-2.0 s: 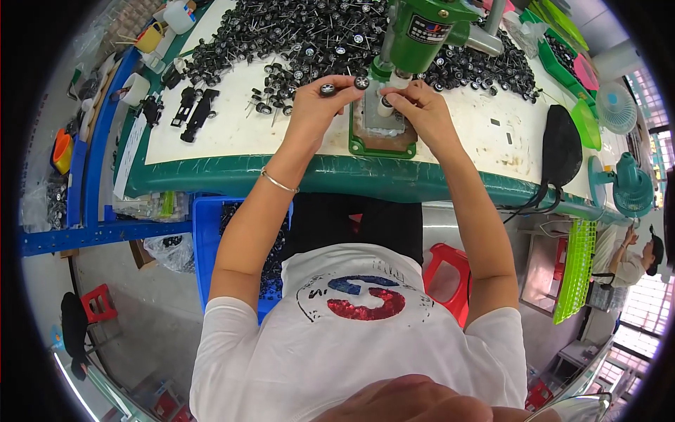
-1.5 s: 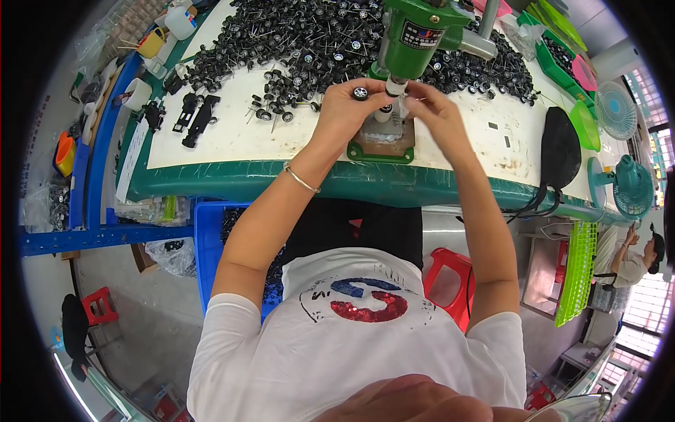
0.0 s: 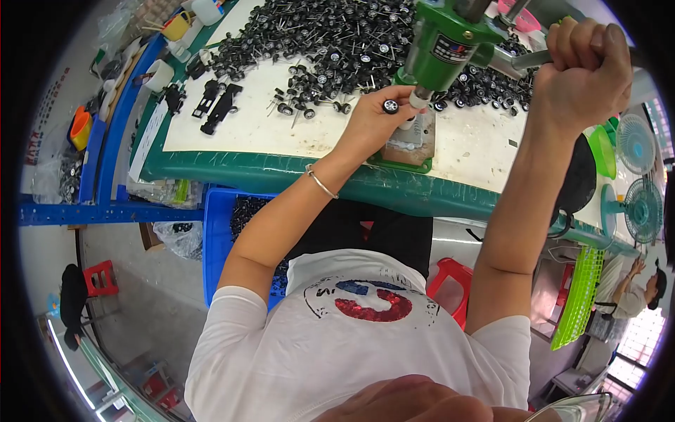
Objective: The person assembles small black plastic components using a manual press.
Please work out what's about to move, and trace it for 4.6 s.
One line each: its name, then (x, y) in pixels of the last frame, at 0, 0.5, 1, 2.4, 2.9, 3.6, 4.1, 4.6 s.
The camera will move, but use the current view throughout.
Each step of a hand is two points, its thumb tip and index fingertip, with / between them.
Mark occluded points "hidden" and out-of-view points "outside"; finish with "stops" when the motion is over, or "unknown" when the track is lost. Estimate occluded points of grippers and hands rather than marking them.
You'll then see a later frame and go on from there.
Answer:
metal press lever: (538, 58) (521, 29) (516, 37) (516, 37) (520, 36) (527, 53) stops
axle with two black wheels: (390, 105) (326, 92) (333, 101) (381, 99) (387, 97) (384, 100) stops
black wheel with axle: hidden (334, 88) hidden (393, 96) stops
black wheel with axle: hidden hidden (343, 101) (413, 101) hidden hidden hidden hidden
small black wheel: hidden hidden (453, 105) (408, 116) stops
left hand: (419, 110)/(422, 94) (354, 99)/(347, 95) (342, 109)/(341, 98) (413, 110)/(409, 100) stops

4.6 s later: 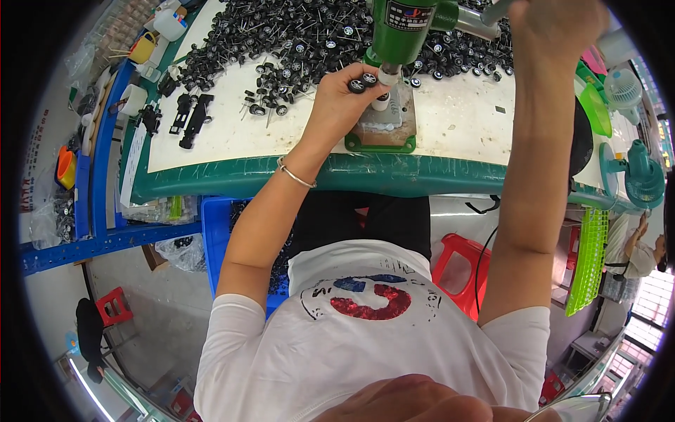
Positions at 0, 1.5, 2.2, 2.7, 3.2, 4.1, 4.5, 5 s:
metal press lever: (498, 11) outside outside outside outside (499, 9) (509, 15) outside
axle with two black wheels: (356, 85) (317, 92) (324, 94) (304, 88) (354, 88) (354, 87) (352, 91) (315, 109)
black wheel with axle: (369, 79) (326, 88) (332, 89) (312, 81) (362, 79) (361, 78) (361, 82) (323, 100)
black wheel with axle: hidden hidden hidden (324, 76) (377, 79) (376, 80) (375, 83) (305, 81)
black wheel with axle: hidden (338, 85) (342, 90) (337, 72) hidden hidden hidden (316, 74)
small black wheel: (415, 82) (420, 85) (382, 95) (384, 97) (384, 97) (384, 97) (384, 97) hidden
left hand: (390, 86)/(388, 78) (333, 94)/(322, 84) (336, 97)/(325, 89) (341, 87)/(335, 82) (391, 87)/(388, 76) (388, 89)/(386, 77) (387, 90)/(384, 79) (329, 79)/(326, 81)

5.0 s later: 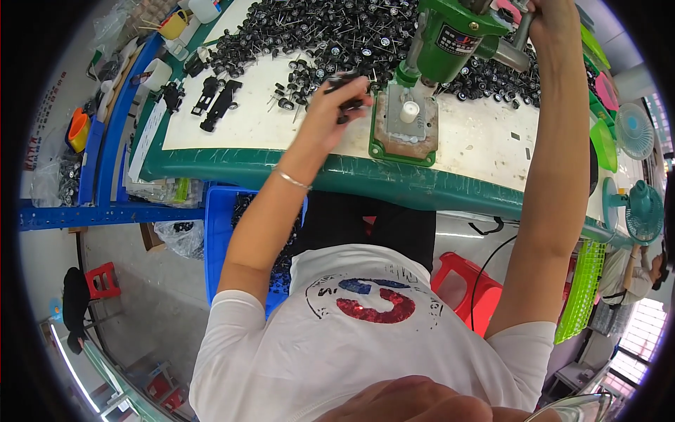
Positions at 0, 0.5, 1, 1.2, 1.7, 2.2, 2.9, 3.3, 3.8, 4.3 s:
metal press lever: (524, 26) (517, 32) (517, 32) (517, 32) (517, 32) (517, 32) (524, 36) (539, 50) (535, 50) (521, 34)
black wheel with axle: hidden (366, 101) (366, 101) (363, 103) (389, 95) (416, 96) hidden hidden hidden (314, 85)
small black wheel: hidden (462, 95) (462, 95) (462, 97) (412, 109) (411, 109) (411, 110) (411, 110) hidden hidden
left hand: (361, 85)/(358, 86) (239, 173)/(239, 151) (356, 105)/(355, 103) (357, 111)/(356, 109) (385, 104)/(385, 97) (415, 103)/(416, 95) (420, 98)/(420, 93) (417, 101)/(417, 97) (413, 104)/(413, 85) (326, 88)/(328, 83)

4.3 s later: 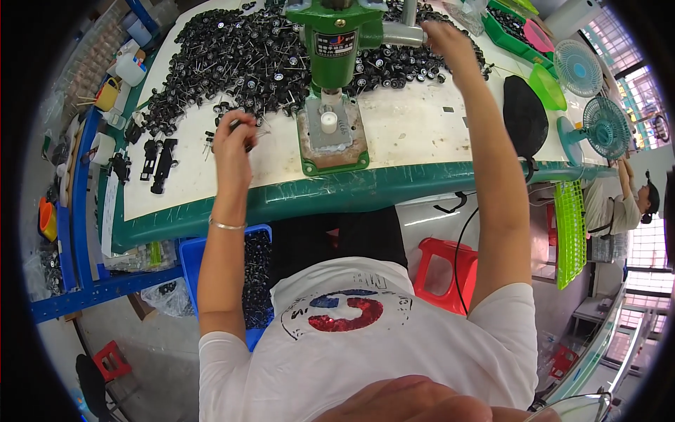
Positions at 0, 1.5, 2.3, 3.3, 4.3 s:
black wheel with axle: (236, 126) (216, 170) (236, 141) (272, 127) (307, 109)
black wheel with axle: hidden hidden (252, 121) (294, 110) (327, 106)
small black wheel: hidden hidden (380, 103) (329, 113) (329, 120)
left hand: (248, 125)/(248, 119) (232, 163)/(226, 158) (258, 130)/(256, 127) (297, 120)/(295, 116) (332, 107)/(331, 101)
right hand: (431, 22)/(423, 26) (412, 124)/(415, 113) (388, 113)/(387, 100) (330, 104)/(328, 105) outside

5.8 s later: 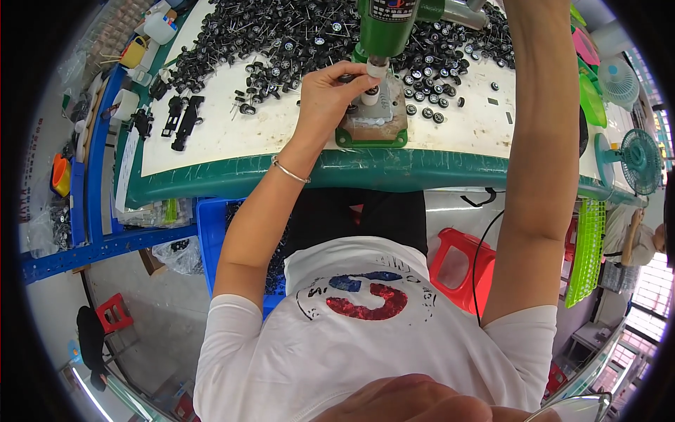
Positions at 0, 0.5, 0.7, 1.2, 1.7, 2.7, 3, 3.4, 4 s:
black wheel with axle: (347, 78) (344, 85) (327, 96) (287, 126) (254, 154) (342, 163) (329, 163) (310, 127) hidden
black wheel with axle: hidden hidden hidden (366, 67) (258, 110) (386, 124) (369, 121) (334, 75) (356, 66)
small black wheel: (438, 117) (438, 117) (438, 117) (438, 117) (438, 117) hidden hidden (433, 110) (370, 89)
left hand: (376, 81)/(374, 72) (371, 83)/(372, 73) (375, 81)/(374, 65) (365, 75)/(364, 56) (257, 107)/(269, 106) (383, 134)/(389, 132) (368, 135)/(374, 130) (338, 82)/(337, 79) (361, 79)/(357, 72)

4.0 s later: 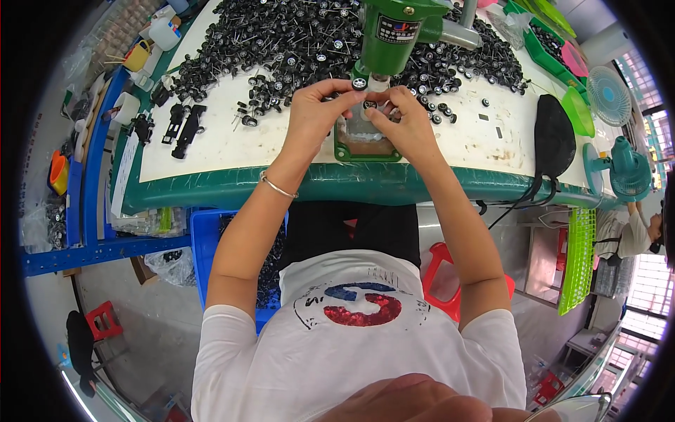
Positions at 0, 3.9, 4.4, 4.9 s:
black wheel with axle: (359, 82) (316, 93) hidden hidden
left hand: (362, 95)/(359, 89) (318, 103)/(321, 88) (216, 219)/(216, 208) (313, 122)/(309, 116)
right hand: (370, 116)/(372, 98) outside (441, 108)/(440, 105) (417, 125)/(419, 113)

